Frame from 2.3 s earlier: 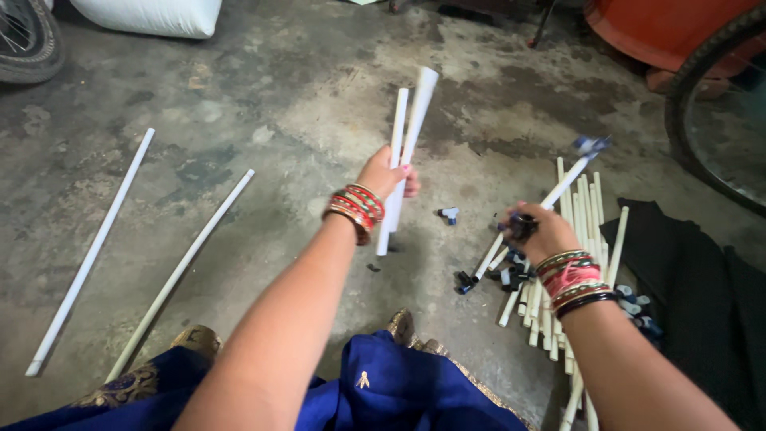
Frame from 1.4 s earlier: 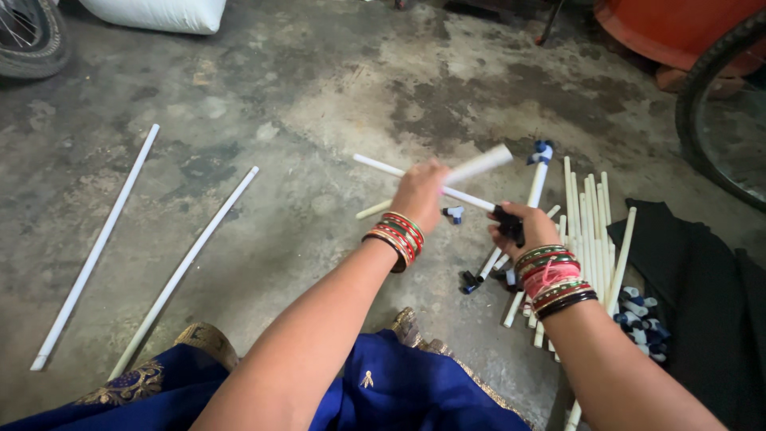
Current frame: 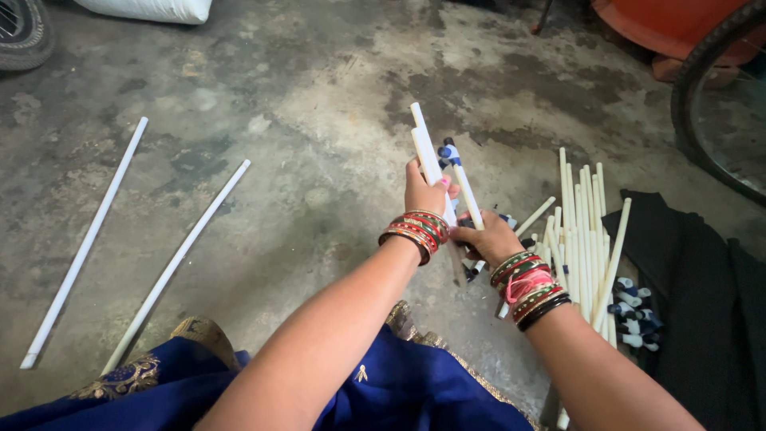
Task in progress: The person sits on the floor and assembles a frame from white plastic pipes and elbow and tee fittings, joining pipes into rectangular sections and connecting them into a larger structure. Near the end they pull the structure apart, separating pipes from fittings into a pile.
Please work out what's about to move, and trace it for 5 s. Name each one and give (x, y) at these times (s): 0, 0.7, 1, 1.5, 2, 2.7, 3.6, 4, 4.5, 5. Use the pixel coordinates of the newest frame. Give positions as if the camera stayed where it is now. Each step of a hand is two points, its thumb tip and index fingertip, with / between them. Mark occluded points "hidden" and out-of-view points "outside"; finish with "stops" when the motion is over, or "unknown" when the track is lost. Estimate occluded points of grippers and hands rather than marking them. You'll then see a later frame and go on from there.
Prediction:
pair of short white pipes: (431, 168) (550, 241) (543, 254) hidden hidden hidden hidden hidden hidden hidden
short white pipe with blue end: (467, 195) (577, 254) (586, 250) (465, 210) (445, 215) (437, 234) (449, 226) (451, 225) (426, 172) (432, 185)
blue and white pipe fitting: (449, 153) (577, 225) (592, 215) (432, 168) (396, 191) (380, 224) hidden hidden (461, 218) (455, 226)
black pipe fitting: hidden hidden hidden hidden (490, 240) (476, 246) (496, 222) (515, 225) (496, 255) (487, 276)
left hand: (448, 180)/(433, 162) (457, 223)/(449, 211) (453, 220)/(444, 206) (452, 210)/(465, 197) (450, 220)/(450, 218) (435, 232)/(438, 231) (441, 230)/(441, 233) (435, 227)/(443, 226) (428, 175)/(425, 166) (438, 189)/(434, 179)
right hand: (453, 230)/(460, 227) (542, 271)/(556, 283) (553, 270)/(571, 274) (461, 240)/(459, 236) (469, 251)/(474, 241) (499, 245)/(495, 246) (503, 213)/(500, 208) (505, 231)/(510, 224) (492, 219)/(482, 233) (519, 245)/(521, 257)

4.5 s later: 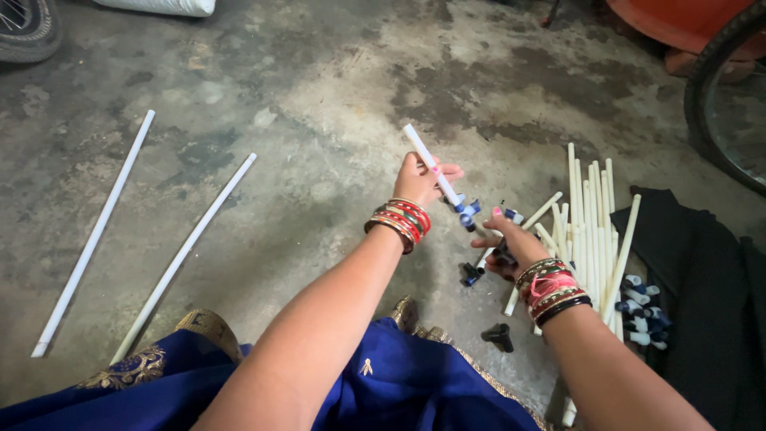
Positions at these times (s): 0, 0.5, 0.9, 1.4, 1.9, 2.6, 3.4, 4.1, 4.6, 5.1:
short white pipe with blue end: (433, 168) (440, 180) (466, 188) (463, 206) (467, 197) (425, 187) (483, 206) (508, 256) stops
blue and white pipe fitting: (468, 214) (462, 222) (515, 218) (517, 212) (529, 213) (536, 242) hidden hidden hidden hidden
black pipe fitting: (504, 251) (495, 273) (495, 273) (495, 273) (495, 273) (495, 273) (495, 273) (495, 273) hidden hidden
left hand: (435, 170)/(433, 161) (445, 185)/(442, 175) (459, 179)/(441, 156) (451, 202)/(444, 204) (440, 176)/(432, 195) (405, 175)/(400, 185) (442, 199)/(441, 198) (448, 229)/(442, 213) (442, 237)/(437, 222) (459, 238)/(453, 223)
right hand: (500, 215)/(489, 230) (526, 242)/(528, 254) (523, 204)/(518, 221) (522, 201)/(517, 209) (539, 205)/(536, 210) (542, 228)/(540, 231) (535, 245)/(549, 231) (519, 285)/(530, 285) (481, 331)/(481, 272) (514, 312)/(512, 261)

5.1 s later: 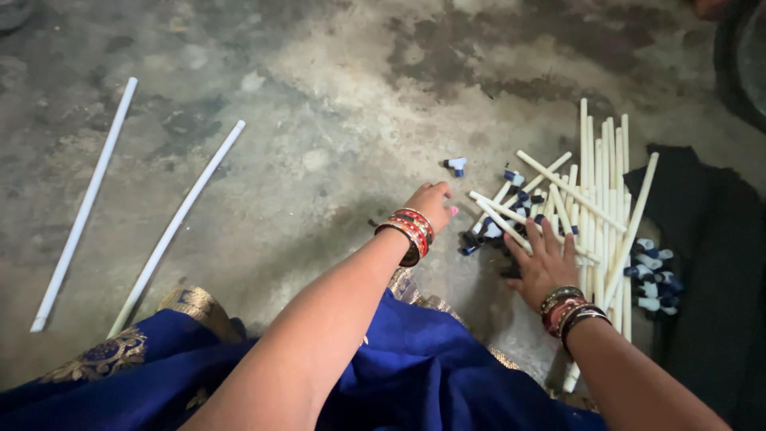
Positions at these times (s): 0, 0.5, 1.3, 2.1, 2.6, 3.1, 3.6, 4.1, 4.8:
blue and white pipe fitting: (456, 166) (466, 152) hidden hidden hidden hidden hidden hidden hidden
handful of blue and white fittings: (653, 278) (653, 278) (595, 218) (568, 221) (574, 221) (587, 220) (528, 205) stops
blue and white pipe fitting: hidden hidden hidden hidden hidden hidden (657, 269) (620, 248) (566, 217)
left hand: (451, 213)/(446, 197) (459, 182)/(465, 144) (508, 208)/(513, 166) (535, 222)/(570, 186) (566, 218)/(585, 205) (565, 228)/(597, 199) (494, 224)/(530, 197) (497, 210)/(533, 180) (507, 214)/(533, 185)
right hand: (507, 286)/(505, 234) (516, 241)/(521, 196) (573, 234)/(593, 209) (544, 262)/(580, 220) (557, 253)/(582, 212) (592, 231)/(592, 201) (542, 229)/(539, 202) (632, 276)/(640, 261) (562, 225)/(560, 209)

